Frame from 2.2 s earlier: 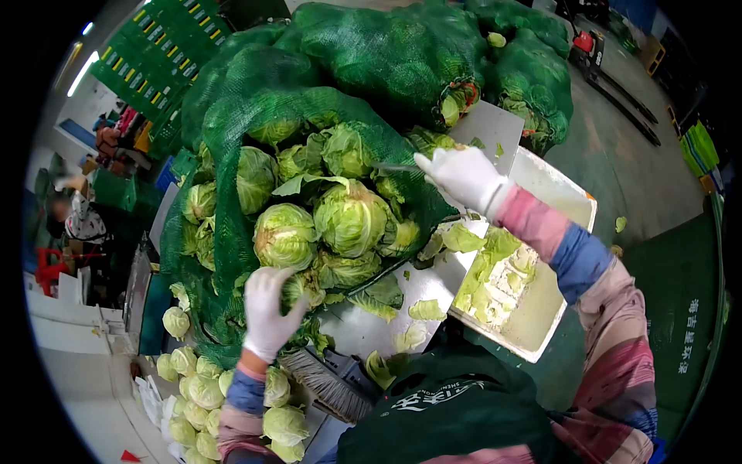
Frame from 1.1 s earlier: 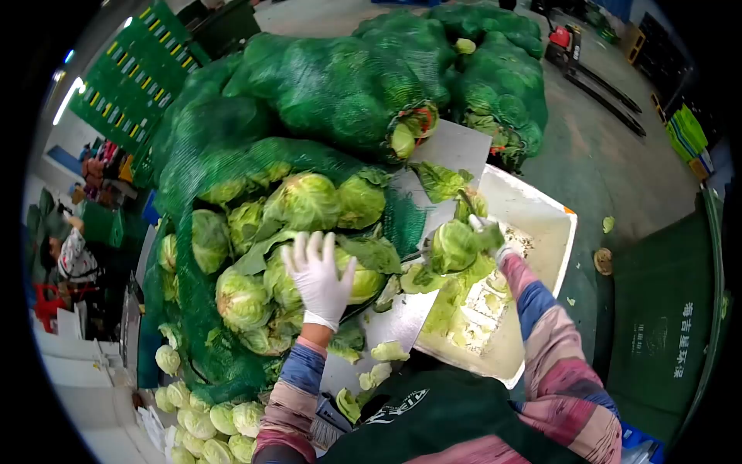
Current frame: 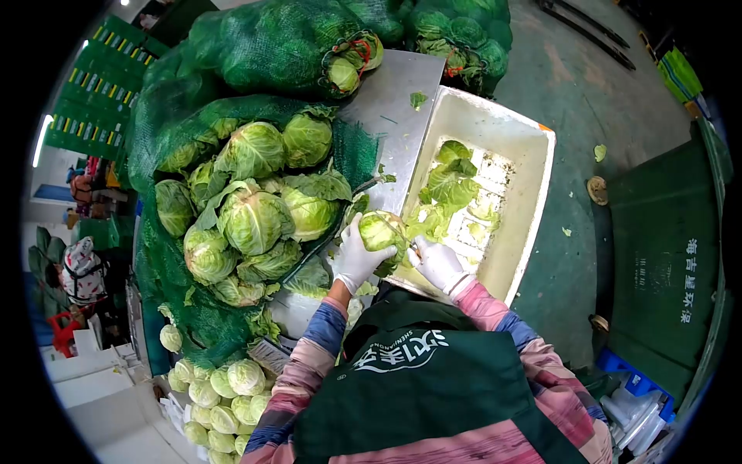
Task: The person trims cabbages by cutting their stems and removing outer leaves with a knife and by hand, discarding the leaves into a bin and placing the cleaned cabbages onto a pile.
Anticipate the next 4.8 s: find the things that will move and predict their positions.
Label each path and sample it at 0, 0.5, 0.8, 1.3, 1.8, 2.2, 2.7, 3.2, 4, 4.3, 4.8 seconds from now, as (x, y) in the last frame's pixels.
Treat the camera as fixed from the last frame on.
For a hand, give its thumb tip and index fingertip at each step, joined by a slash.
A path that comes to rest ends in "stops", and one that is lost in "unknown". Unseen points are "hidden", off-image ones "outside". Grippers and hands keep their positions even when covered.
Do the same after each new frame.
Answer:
knife: (405, 235) (399, 220) (392, 244) (381, 245) (371, 246) hidden hidden hidden hidden (392, 226) (369, 234)
green cabbage: (380, 233) (383, 231) (367, 253) (357, 257) (368, 256) (368, 260) (367, 249) (371, 252) (372, 251) (370, 243) (374, 239)
left hand: (393, 252)/(357, 215) (395, 248)/(358, 213) (362, 258)/(342, 237) (347, 260)/(344, 255) (367, 250)/(351, 236) (365, 263)/(353, 241) (384, 257)/(348, 228) (380, 271)/(355, 231) (380, 274)/(353, 231) (379, 263)/(352, 232) (389, 262)/(356, 227)
right hand: (409, 251)/(416, 247) (412, 231)/(416, 222) (390, 260)/(386, 226) (424, 239)/(429, 216) (379, 256)/(381, 231) (413, 222)/(413, 219) (386, 249)/(388, 229) (389, 235)/(393, 225) (405, 224)/(416, 212) (385, 245)/(394, 230) (383, 244)/(383, 214)

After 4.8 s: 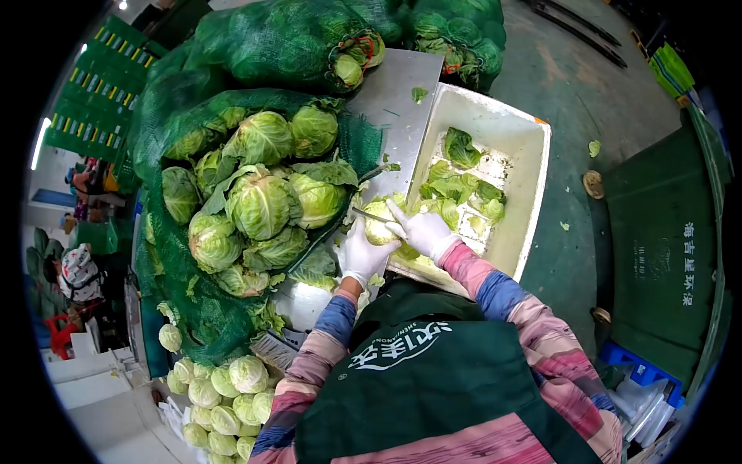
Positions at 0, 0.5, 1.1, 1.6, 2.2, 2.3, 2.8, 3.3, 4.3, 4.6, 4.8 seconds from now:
knife: (377, 217) (388, 207) (373, 211) (412, 199) (420, 188) (404, 198) (402, 195) (360, 245) (371, 219) (415, 205) (390, 222)
green cabbage: (381, 223) (378, 228) (367, 243) (358, 245) (351, 237) (353, 234) (376, 241) (365, 239) (360, 248) (353, 257) (355, 241)
left hand: (397, 245)/(363, 212) (386, 254)/(353, 219) (382, 268)/(348, 228) (350, 259)/(351, 237) (317, 249)/(356, 227) (313, 243)/(367, 226) (337, 231)/(373, 221) (336, 227)/(366, 217) (338, 249)/(356, 225) (318, 251)/(364, 231) (314, 243)/(359, 224)
right hand: (391, 226)/(390, 198) (384, 231)/(402, 198) (371, 230)/(385, 219) (413, 217)/(420, 217) (415, 214)/(413, 202) (402, 221)/(396, 195) (408, 233)/(404, 226) (388, 265)/(374, 218) (378, 250)/(381, 210) (412, 224)/(424, 200) (393, 241)/(409, 204)

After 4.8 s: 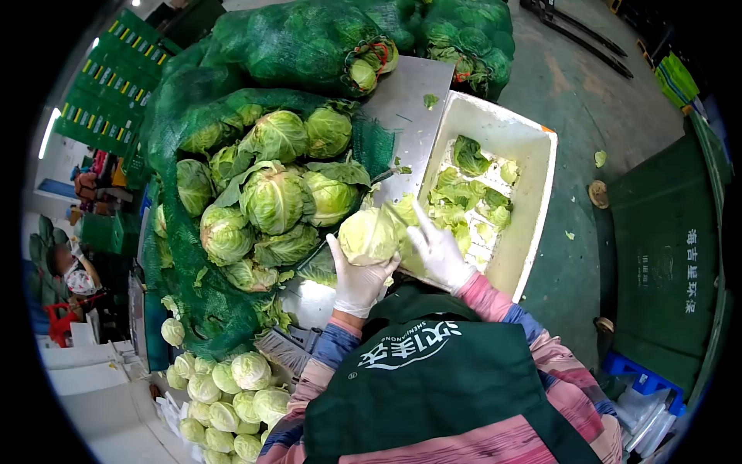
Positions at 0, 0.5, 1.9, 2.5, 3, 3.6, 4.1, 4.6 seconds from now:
knife: (402, 220) (365, 240) hidden (383, 264) (371, 251) (390, 239) (423, 233) (414, 217)
green cabbage: (368, 237) (370, 243) (297, 284) hidden hidden hidden hidden hidden
large green cabbage: (272, 198) (272, 198) (272, 198) (272, 198) (270, 193) (274, 185) (279, 191) (386, 224)
left hand: (328, 237)/(371, 221) (341, 238)/(371, 221) (265, 288)/(298, 264) (171, 308)/(186, 289) (292, 193)/(239, 215) (283, 184)/(244, 206) (265, 207)/(253, 202) (391, 219)/(367, 206)
right hand: (405, 238)/(420, 203) (383, 260)/(385, 218) (400, 244)/(398, 238) (390, 264)/(388, 262) (387, 260)/(386, 259) (381, 235)/(379, 231) (432, 261)/(434, 244) (428, 239)/(433, 232)

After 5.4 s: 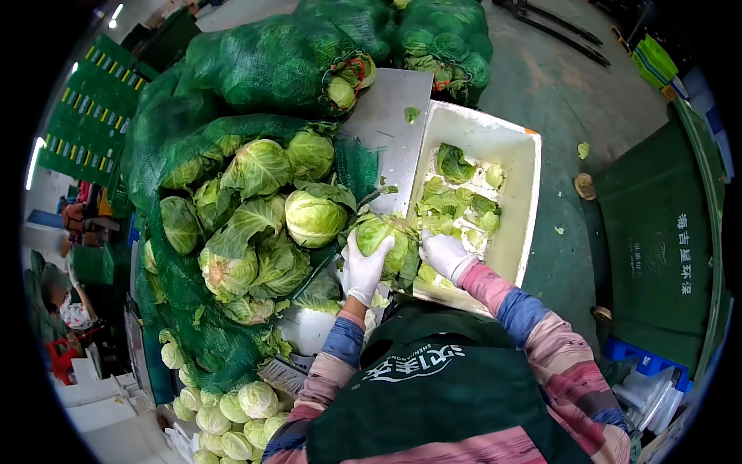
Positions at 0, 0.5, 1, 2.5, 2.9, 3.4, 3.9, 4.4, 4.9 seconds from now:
knife: (415, 234) hidden hidden (373, 258) (383, 252) (395, 244) (375, 240) (386, 245) (381, 246)
large green cabbage: (383, 244) (368, 268) (371, 272) (378, 267) (377, 282) (374, 263) (374, 257) (367, 269) (362, 270)
left hand: (391, 242)/(356, 227) (365, 283)/(347, 264) (368, 281)/(346, 264) (400, 284)/(353, 257) (389, 306)/(347, 268) (388, 281)/(343, 254) (386, 273)/(345, 240) (362, 298)/(339, 250) (361, 282)/(340, 272)
right hand: (422, 249)/(427, 242) (405, 251)/(406, 240) (407, 230)/(410, 221) (392, 271)/(389, 246) (451, 224)/(461, 211) (400, 251)/(399, 240) (386, 246)/(383, 226) (387, 263)/(396, 233) (414, 239)/(419, 221)

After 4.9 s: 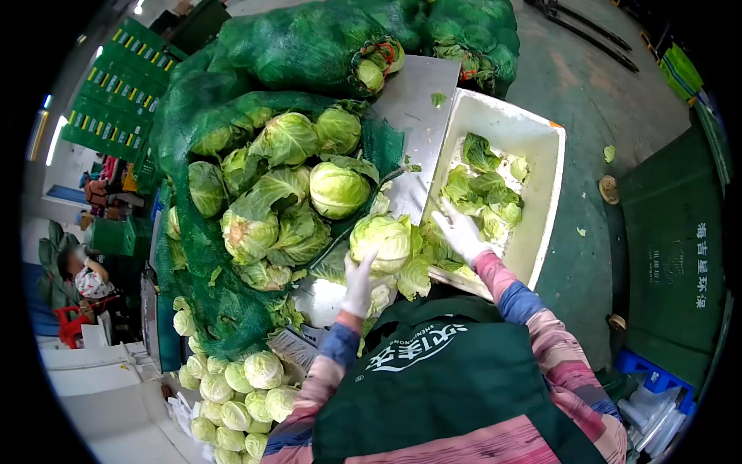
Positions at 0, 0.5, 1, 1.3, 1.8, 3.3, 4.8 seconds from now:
knife: (401, 217) (396, 217) hidden hidden hidden (477, 210) (413, 209)
large green cabbage: (380, 242) (401, 225) (402, 229) (398, 229) (410, 220) (396, 234) (404, 236)
left hand: (378, 252)/(359, 243) (419, 245)/(382, 213) (414, 256)/(381, 211) (406, 252)/(375, 210) (422, 242)/(381, 203) (407, 262)/(372, 223) (414, 258)/(381, 216)
right hand: (434, 216)/(440, 199) (413, 226)/(411, 197) (419, 217)/(426, 201) (425, 220)/(426, 196) (425, 195)/(424, 182) (467, 212)/(477, 201) (422, 215)/(437, 186)

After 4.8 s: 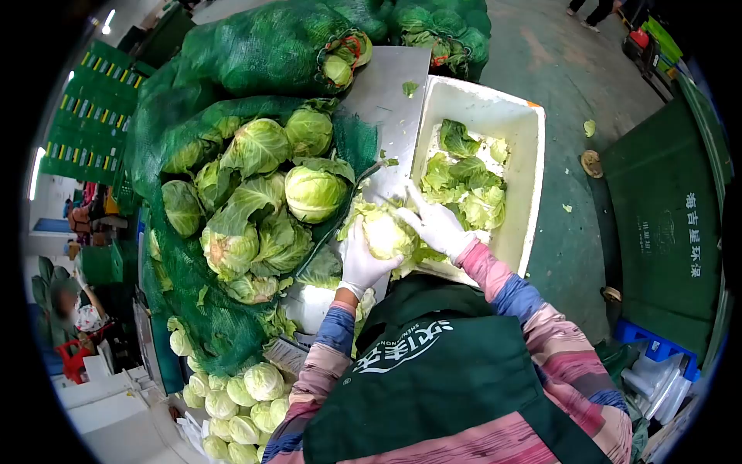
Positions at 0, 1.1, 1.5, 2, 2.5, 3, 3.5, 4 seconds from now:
knife: (392, 206) (392, 191) (419, 194) (392, 194) (405, 202) (387, 208) (371, 214) hidden
large green cabbage: (386, 234) (373, 238) (357, 238) (367, 235) (337, 229) (365, 229) (372, 218) (384, 222)
left hand: (399, 256)/(360, 216) (380, 260)/(351, 227) (349, 250)/(347, 239) (379, 248)/(350, 231) (308, 246)/(347, 223) (366, 256)/(356, 251) (392, 236)/(355, 203) (398, 236)/(354, 211)
right hand: (401, 212)/(415, 180) (389, 217)/(400, 214) (416, 217)/(433, 202) (393, 228)/(395, 219) (400, 213)/(413, 184) (387, 219)/(389, 219) (385, 224)/(394, 199) (410, 189)/(416, 198)

